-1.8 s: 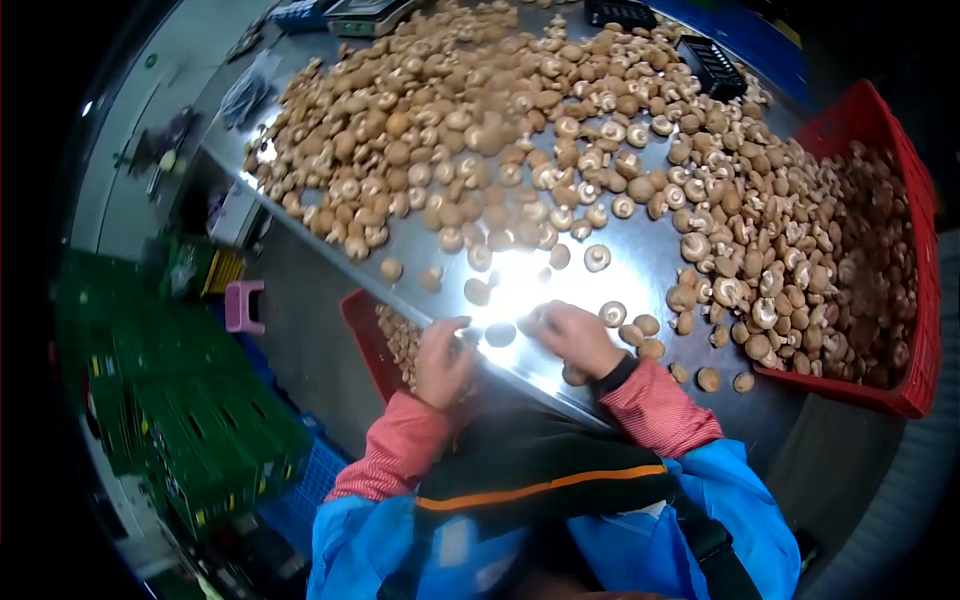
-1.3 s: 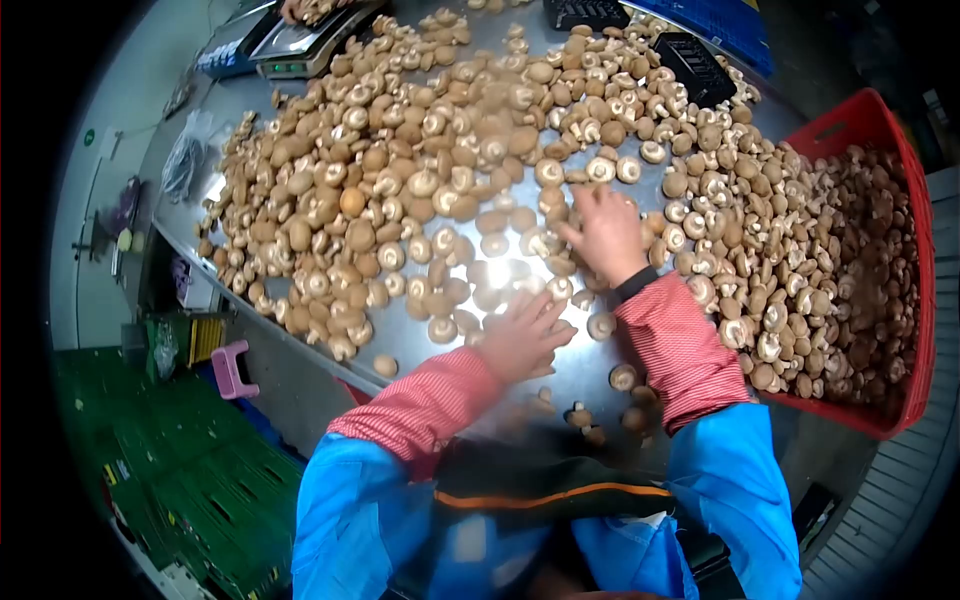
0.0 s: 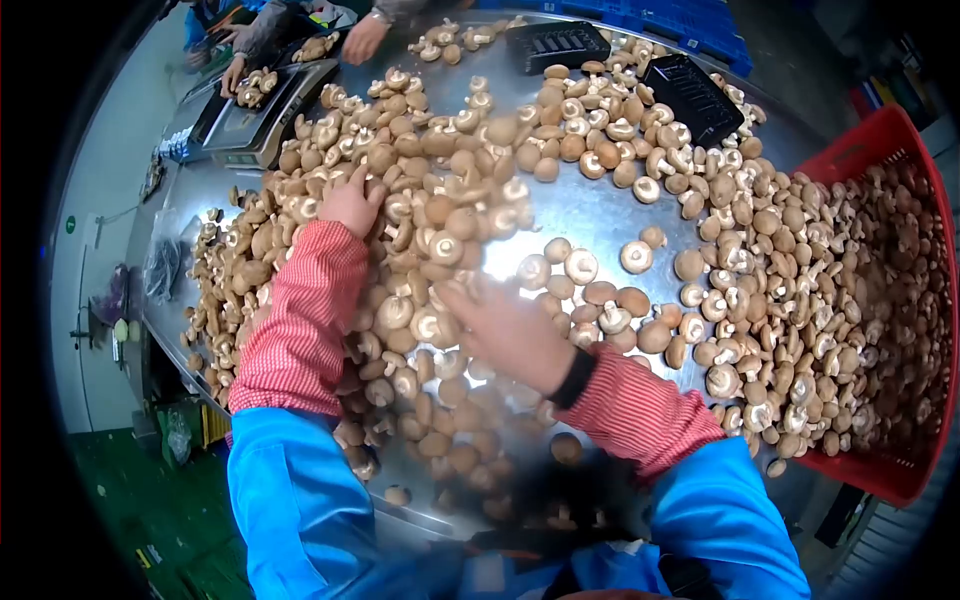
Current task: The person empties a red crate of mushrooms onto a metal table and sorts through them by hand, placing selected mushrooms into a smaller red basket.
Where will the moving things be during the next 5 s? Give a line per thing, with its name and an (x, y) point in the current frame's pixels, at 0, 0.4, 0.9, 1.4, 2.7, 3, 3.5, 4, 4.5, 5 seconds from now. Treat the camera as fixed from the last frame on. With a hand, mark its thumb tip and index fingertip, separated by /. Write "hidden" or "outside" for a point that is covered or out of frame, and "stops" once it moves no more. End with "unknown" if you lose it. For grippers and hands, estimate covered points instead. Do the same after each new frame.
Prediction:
handful of brown mushrooms: hidden hidden hidden hidden hidden hidden (555, 388) (555, 404) (535, 447) (546, 463)
left hand: (387, 189)/(371, 164) (556, 411)/(597, 370) (541, 373)/(562, 331) (432, 260)/(425, 217) (469, 214)/(466, 161) (562, 276)/(559, 241) (541, 342)/(567, 364) (548, 367)/(565, 375) (524, 423)/(538, 436) (543, 432)/(559, 438)
right hand: (477, 327)/(458, 292) (705, 217)/(725, 181) (538, 221)/(542, 215) (657, 230)/(665, 217) (640, 289)/(644, 265) (629, 226)/(639, 205) (673, 147)/(698, 130) (556, 233)/(559, 203) (559, 394)/(546, 361) (576, 293)/(577, 276)

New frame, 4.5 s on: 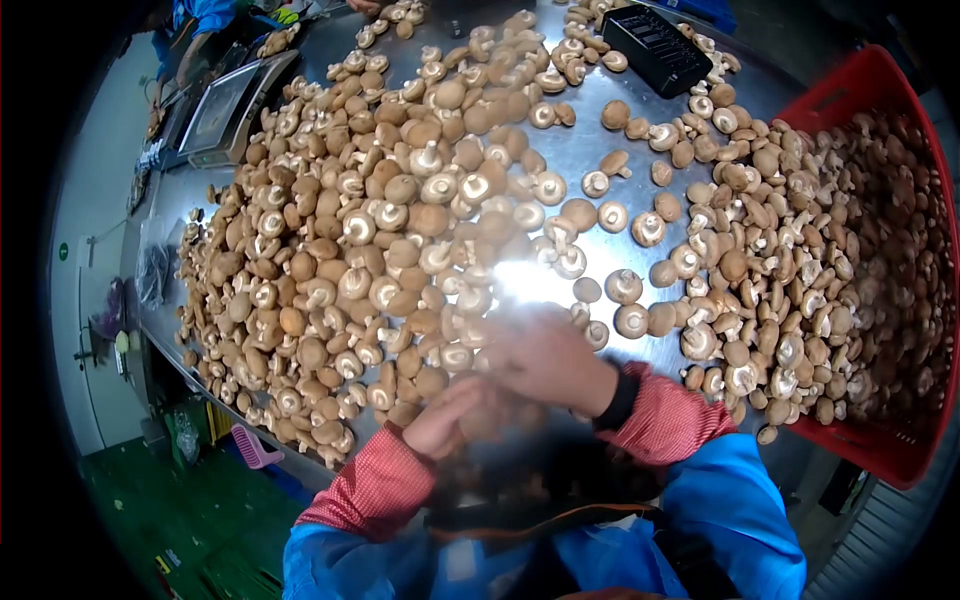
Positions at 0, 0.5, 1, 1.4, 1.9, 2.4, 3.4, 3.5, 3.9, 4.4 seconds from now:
handful of brown mushrooms: (487, 412) (498, 429) (515, 430) (509, 407) (570, 456) (562, 465) (562, 491) (560, 497) (478, 542) hidden
brown mushroom with white stem: hidden hidden hidden hidden hidden hidden (690, 354) (681, 358) (530, 486) hidden
left hand: (473, 387)/(491, 401) (492, 396)/(511, 402) (514, 393)/(540, 388) (488, 372)/(538, 377) (578, 430)/(587, 399) (559, 426)/(587, 422) (560, 460)/(594, 455) (558, 466)/(592, 459) (469, 533)/(505, 508) (435, 532)/(428, 530)
right hand: (506, 356)/(488, 322) (525, 251)/(525, 233) (529, 237)/(531, 223) (530, 393)/(523, 349) (691, 256)/(693, 230) (620, 294)/(630, 262) (692, 360)/(707, 336) (677, 367)/(693, 335) (529, 513)/(514, 473) (471, 513)/(457, 475)

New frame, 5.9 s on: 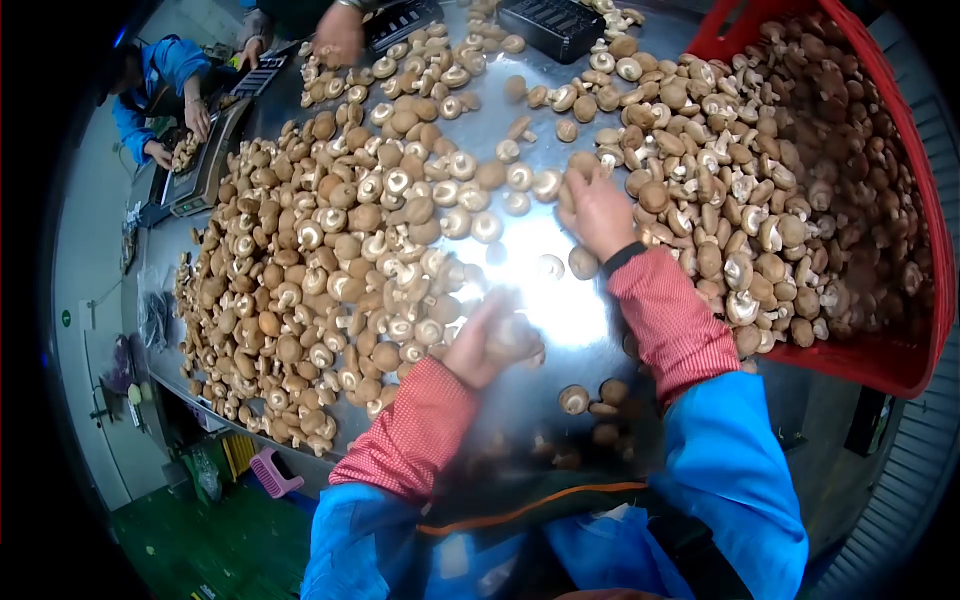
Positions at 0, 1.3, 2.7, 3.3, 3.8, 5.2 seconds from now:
handful of brown mushrooms: (513, 337) (557, 362) (542, 384) (523, 426) (412, 518) (566, 448)
left hand: (489, 290)/(522, 292) (524, 320)/(566, 329) (539, 340)/(564, 341) (517, 388)/(543, 382) (405, 509)/(427, 504) (565, 415)/(587, 424)
right hand: (559, 207)/(571, 181) (611, 214)/(641, 190) (581, 317)/(577, 284) (584, 340)/(585, 327) (660, 340)/(679, 317) (652, 395)/(668, 376)

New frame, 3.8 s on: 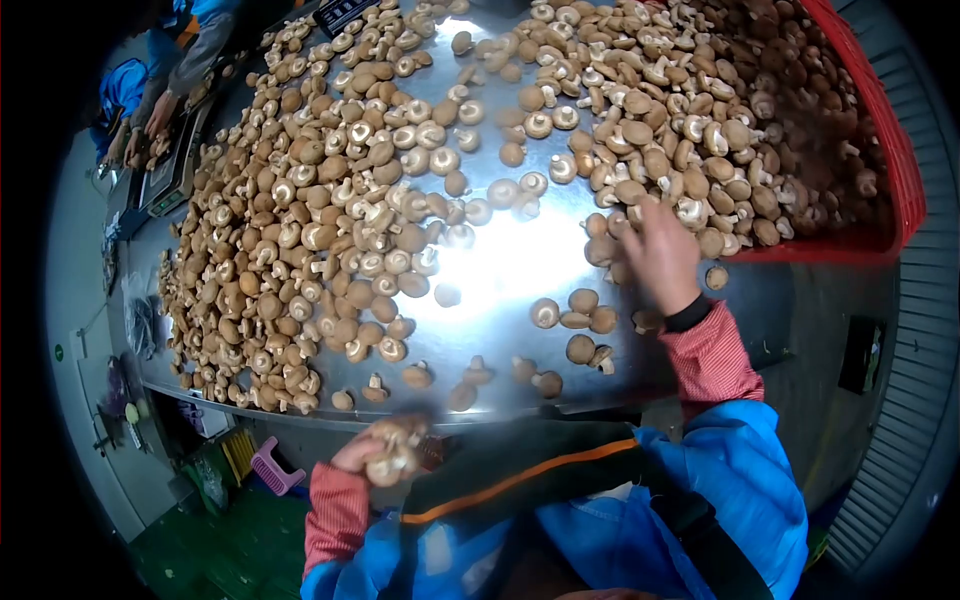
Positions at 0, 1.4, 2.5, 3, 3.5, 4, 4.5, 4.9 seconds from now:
handful of brown mushrooms: (394, 450) (540, 355) (556, 351) (565, 364) (517, 380) (397, 461) hidden hidden
brown mushroom with white stem: hidden hidden (678, 281) (677, 306) (641, 364) hidden hidden hidden
left hand: (386, 439)/(409, 434) (533, 318)/(559, 331) (547, 322)/(574, 326) (556, 333)/(584, 342) (506, 353)/(540, 356) (404, 484)/(389, 467) (438, 381)/(454, 367) (459, 355)/(473, 372)
right hand: (615, 234)/(630, 209) (616, 289)/(629, 269) (677, 291)/(684, 271) (696, 318)/(720, 298) (640, 336)/(617, 322) (407, 455)/(401, 427) (462, 276)/(473, 244) (529, 328)/(538, 302)

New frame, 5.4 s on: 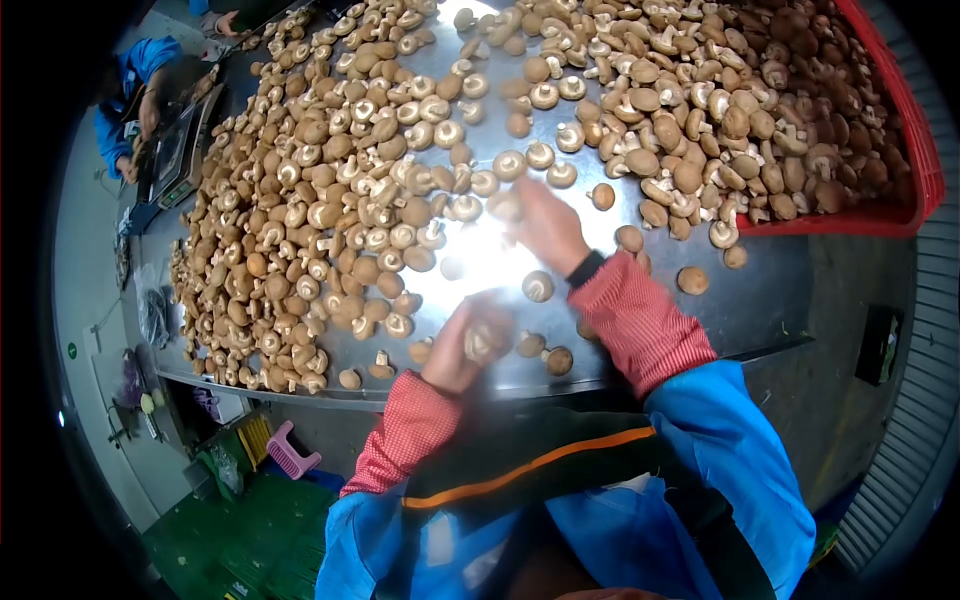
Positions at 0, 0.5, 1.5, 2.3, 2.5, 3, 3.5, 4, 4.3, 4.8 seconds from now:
handful of brown mushrooms: hidden hidden hidden hidden hidden (505, 239) (517, 245) (526, 245) (493, 227) (513, 248)
brown mushroom with white stem: (482, 342) (402, 428) hidden hidden hidden hidden hidden hidden hidden hidden
left hand: (460, 295)/(495, 296) (405, 411)/(428, 406) (427, 423)/(431, 430) (503, 314)/(514, 307) (490, 220)/(522, 217) (477, 197)/(517, 209) (498, 197)/(533, 203) (508, 200)/(544, 204) (463, 182)/(512, 171) (496, 196)/(552, 195)
right hand: (504, 221)/(516, 196) (644, 128)/(678, 111) (618, 95)/(651, 75) (574, 115)/(590, 90) (544, 136)/(558, 110) (591, 97)/(597, 78) (623, 102)/(629, 82) (527, 96)/(527, 84) (514, 145)/(517, 107) (654, 144)/(672, 126)

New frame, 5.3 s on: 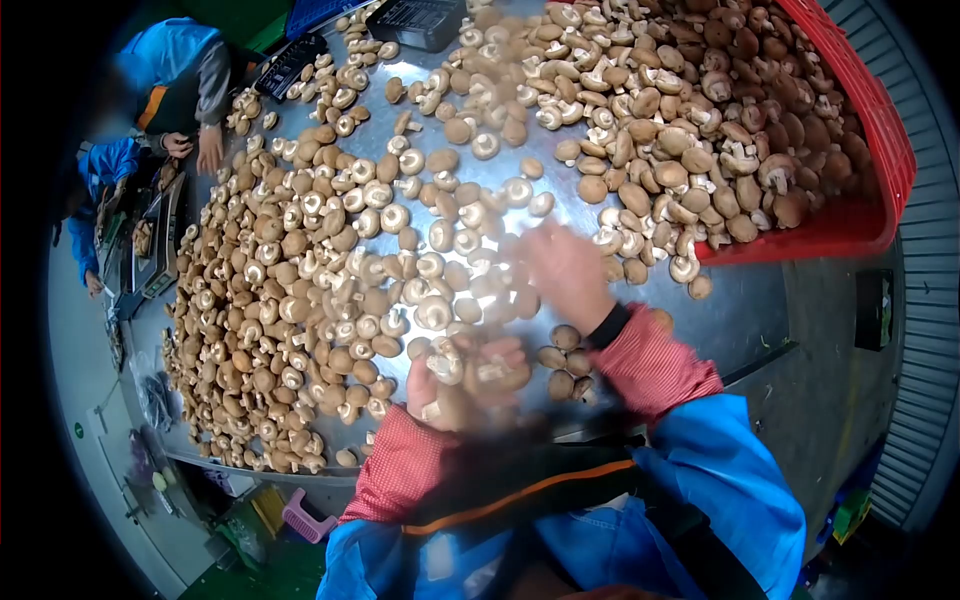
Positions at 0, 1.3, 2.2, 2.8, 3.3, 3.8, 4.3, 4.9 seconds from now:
handful of brown mushrooms: (462, 382) (472, 394) (411, 509) hidden hidden hidden hidden hidden
left hand: (433, 341)/(473, 339) (451, 354)/(498, 340) (395, 512)/(397, 503) (510, 428)/(520, 383) (417, 321)/(411, 281) (300, 288)/(274, 259) (433, 313)/(435, 303) (475, 280)/(511, 274)
right hand: (536, 255)/(532, 231) (521, 201)/(517, 172) (400, 517)/(359, 482) (648, 316)/(686, 285) (413, 282)/(433, 231) (517, 177)/(525, 170) (585, 180)/(598, 160) (532, 260)/(544, 242)

